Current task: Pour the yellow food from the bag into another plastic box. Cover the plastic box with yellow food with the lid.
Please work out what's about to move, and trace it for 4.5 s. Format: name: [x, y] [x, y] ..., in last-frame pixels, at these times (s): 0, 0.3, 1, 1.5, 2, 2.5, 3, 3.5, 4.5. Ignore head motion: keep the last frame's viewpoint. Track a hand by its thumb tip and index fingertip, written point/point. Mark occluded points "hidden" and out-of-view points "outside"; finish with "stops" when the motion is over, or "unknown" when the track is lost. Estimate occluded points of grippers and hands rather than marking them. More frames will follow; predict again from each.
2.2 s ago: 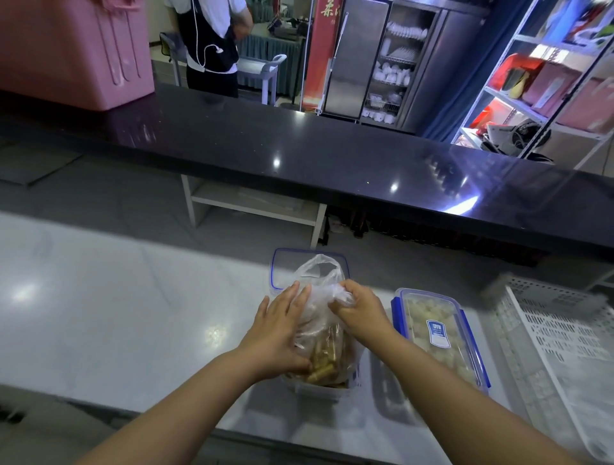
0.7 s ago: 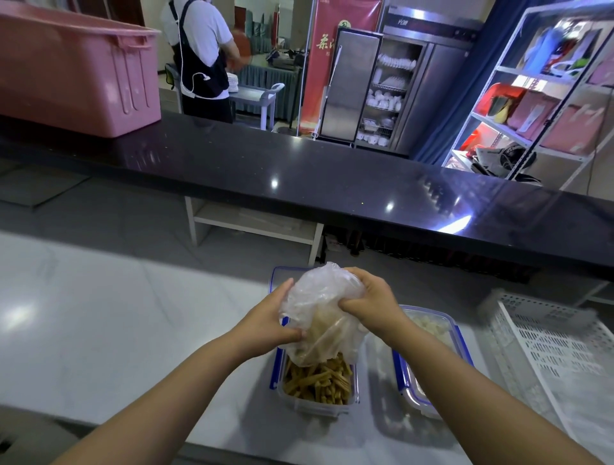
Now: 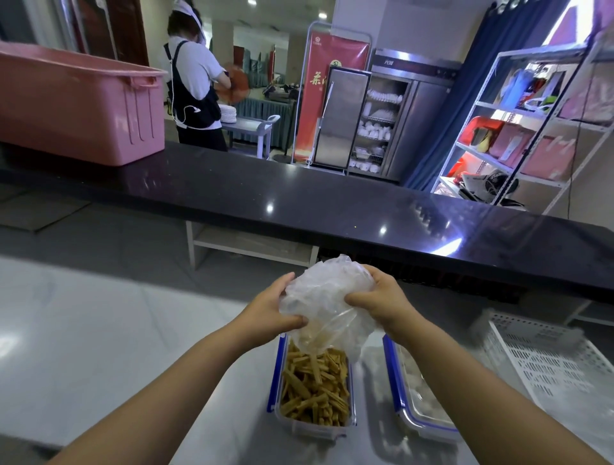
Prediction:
clear plastic bag: [329, 302] [346, 291] [427, 318] [565, 341] [565, 365] [553, 371] [543, 355] stops
left hand: [309, 318]/[295, 270] [296, 285]/[280, 258] [385, 290]/[373, 249] [529, 319]/[527, 281] [568, 378]/[579, 354] [536, 385]/[550, 360] [563, 359]/[560, 345] [438, 324]/[432, 301] [268, 312]/[266, 309]
right hand: [342, 299]/[345, 268] [365, 297]/[367, 287] [448, 328]/[456, 309] [594, 352]/[601, 336] [573, 365]/[572, 344] [573, 398]/[557, 363] [569, 381]/[557, 340] [459, 328]/[445, 302] [343, 320]/[344, 317]

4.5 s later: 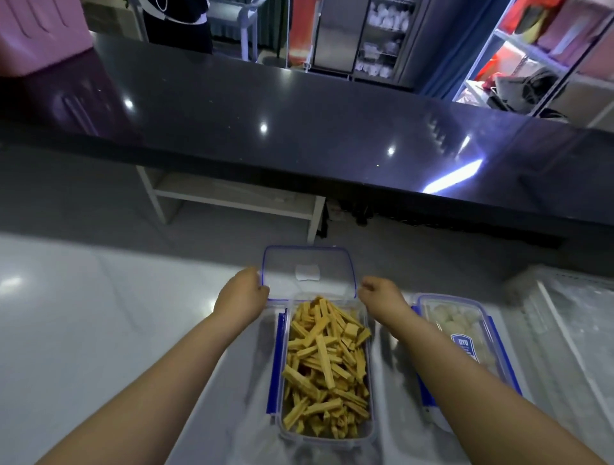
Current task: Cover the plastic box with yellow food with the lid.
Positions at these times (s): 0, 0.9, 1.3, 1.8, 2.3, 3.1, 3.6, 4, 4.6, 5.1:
clear plastic box with blue clips for yellow food: [324, 372] [324, 372] [324, 372] [324, 372] [324, 372] [324, 372] [322, 364] [319, 361] [306, 351] [307, 352]
clear lid with blue rim: [308, 273] [326, 279] [318, 315] [325, 319] [318, 340] [315, 343] [318, 344] [316, 341] [303, 333] [304, 336]
left hand: [262, 285]/[260, 278] [272, 264]/[281, 263] [290, 304]/[301, 307] [318, 333]/[320, 326] [312, 370]/[301, 343] [305, 380]/[297, 356] [298, 380]/[294, 365] [300, 360]/[287, 359] [282, 354]/[282, 337] [282, 350]/[279, 333]
right hand: [358, 290]/[359, 282] [388, 297]/[391, 302] [394, 347]/[387, 358] [378, 371]/[382, 348] [369, 384]/[374, 349] [369, 379]/[373, 346] [369, 381]/[375, 358] [365, 364]/[375, 352] [351, 350]/[365, 333] [350, 351]/[349, 344]

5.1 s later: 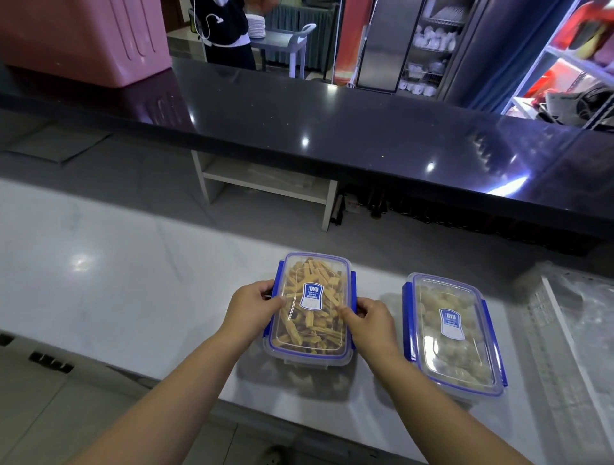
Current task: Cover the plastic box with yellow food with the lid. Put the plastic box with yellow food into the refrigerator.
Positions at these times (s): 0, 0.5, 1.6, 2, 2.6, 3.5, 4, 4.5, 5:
yellow food sticks: [311, 309] [311, 309] [295, 310] [390, 332] hidden hidden hidden hidden hidden
clear plastic box with blue clips for yellow food: [311, 316] [312, 318] [306, 312] [395, 330] outside hidden hidden hidden hidden
clear lid with blue rim: [311, 306] [312, 306] [314, 299] [405, 315] outside hidden hidden hidden hidden
left hand: [284, 293]/[284, 283] [284, 294]/[285, 284] [295, 303]/[286, 299] [374, 308]/[371, 293] outside unknown
right hand: [340, 303]/[342, 301] [342, 302]/[345, 310] [336, 331]/[341, 330] [419, 368]/[429, 370] outside unknown

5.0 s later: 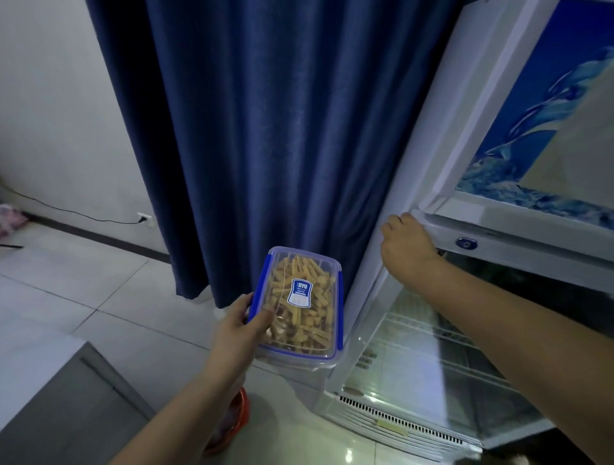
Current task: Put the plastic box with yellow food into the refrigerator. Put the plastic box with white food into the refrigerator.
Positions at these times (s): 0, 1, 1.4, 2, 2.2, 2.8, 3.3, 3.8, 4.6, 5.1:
yellow food sticks: [299, 305] [409, 448] outside [445, 433] [437, 377] [445, 299] [429, 286] stops
clear plastic box with blue clips for yellow food: [299, 311] outside outside [444, 448] [439, 385] [453, 301] [436, 291] [442, 291] [432, 318] [432, 318]
clear lid with blue rim: [299, 301] [407, 460] outside [453, 439] [446, 377] [457, 293] [440, 282] [446, 283] [435, 308] [435, 308]
glass refrigerator door: [470, 340] outside outside outside stops
left hand: [271, 308]/[271, 299] [370, 430]/[378, 421] outside [414, 412]/[411, 412] [413, 367]/[407, 367] [438, 300]/[428, 297] [413, 295]/[410, 289] [423, 306]/[422, 310] [192, 403]/[207, 388] unknown
right hand: [392, 251]/[392, 246] outside unknown

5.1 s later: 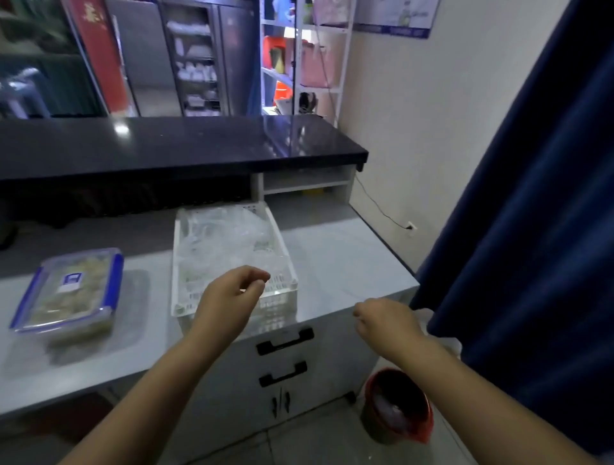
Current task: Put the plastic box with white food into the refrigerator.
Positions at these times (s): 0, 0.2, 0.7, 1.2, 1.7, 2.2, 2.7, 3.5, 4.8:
lidded plastic box of white food: [72, 292] [72, 292] [72, 292] [72, 292] [75, 290] [80, 264] [182, 240] [562, 451] outside
left hand: [260, 279]/[272, 275] [190, 274]/[202, 267] [46, 297]/[60, 284] outside [14, 292]/[24, 301] [30, 268]/[26, 267] [131, 240]/[133, 234] [550, 456]/[531, 428] outside
right hand: [359, 311]/[357, 311] [298, 288]/[301, 291] [185, 255]/[192, 258] [93, 275]/[104, 272] [83, 278]/[101, 278] [84, 262]/[91, 273] [180, 243]/[190, 256] outside outside

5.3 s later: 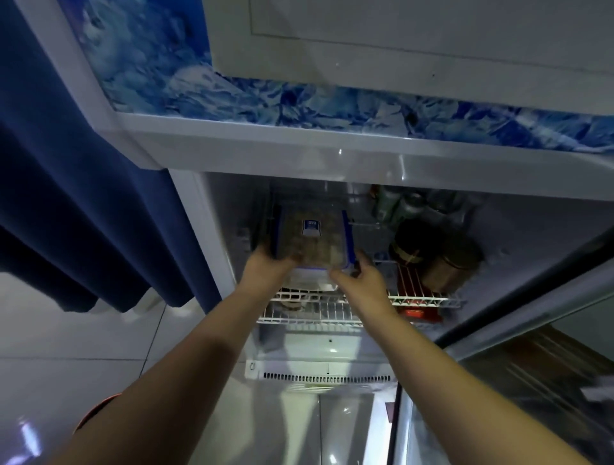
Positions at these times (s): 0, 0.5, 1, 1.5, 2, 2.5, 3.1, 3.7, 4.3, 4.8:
lidded plastic box of white food: [312, 240] [310, 227] [312, 228] [312, 226] [312, 226] [312, 226] [312, 226] [312, 226] hidden hidden
glass refrigerator door: [547, 383] [547, 383] [547, 383] [547, 383] outside outside outside [372, 398] [333, 347] [328, 353]
left hand: [304, 255]/[285, 242] [311, 258]/[296, 230] [292, 263]/[290, 240] [287, 309]/[306, 281] unknown
right hand: [329, 270]/[340, 248] [329, 257]/[336, 235] [342, 286]/[343, 267] [407, 415]/[402, 402] unknown

